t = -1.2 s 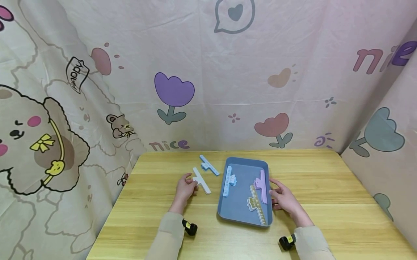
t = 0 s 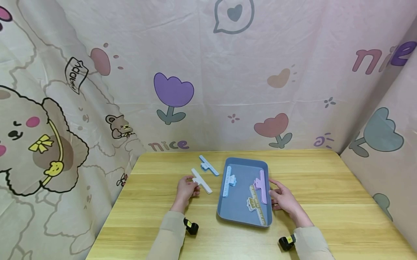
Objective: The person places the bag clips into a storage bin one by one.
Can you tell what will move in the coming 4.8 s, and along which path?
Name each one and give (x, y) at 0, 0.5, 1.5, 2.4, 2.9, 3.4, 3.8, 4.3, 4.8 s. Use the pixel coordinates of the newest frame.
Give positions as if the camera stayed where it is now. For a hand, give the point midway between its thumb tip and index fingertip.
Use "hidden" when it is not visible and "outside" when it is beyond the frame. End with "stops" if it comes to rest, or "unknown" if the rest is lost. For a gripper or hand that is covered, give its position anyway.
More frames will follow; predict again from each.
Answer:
white bag clip: (201, 181) (200, 180) (220, 175) (237, 184) (240, 181) (242, 180) (243, 181) stops
left hand: (191, 182) (189, 182) (208, 174) (227, 179) (230, 177) stops

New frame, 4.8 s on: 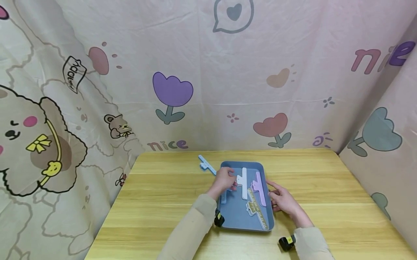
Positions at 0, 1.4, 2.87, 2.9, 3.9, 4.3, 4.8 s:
light blue bag clip: (207, 165) (207, 165) (206, 168) (206, 168) (204, 171) (204, 174) (204, 175)
left hand: (232, 176) (197, 169) (197, 171) (197, 172) (194, 173) stops

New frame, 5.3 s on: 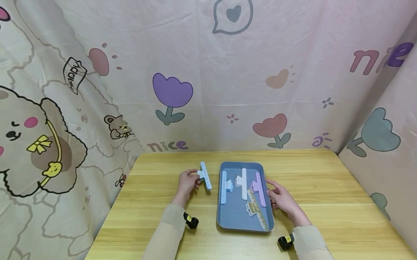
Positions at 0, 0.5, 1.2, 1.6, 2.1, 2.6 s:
light blue bag clip: (205, 176) (210, 177) (226, 191) (232, 197) (233, 202) (234, 205)
left hand: (194, 175) (198, 176) (215, 187) (222, 194) (226, 198) (226, 204)

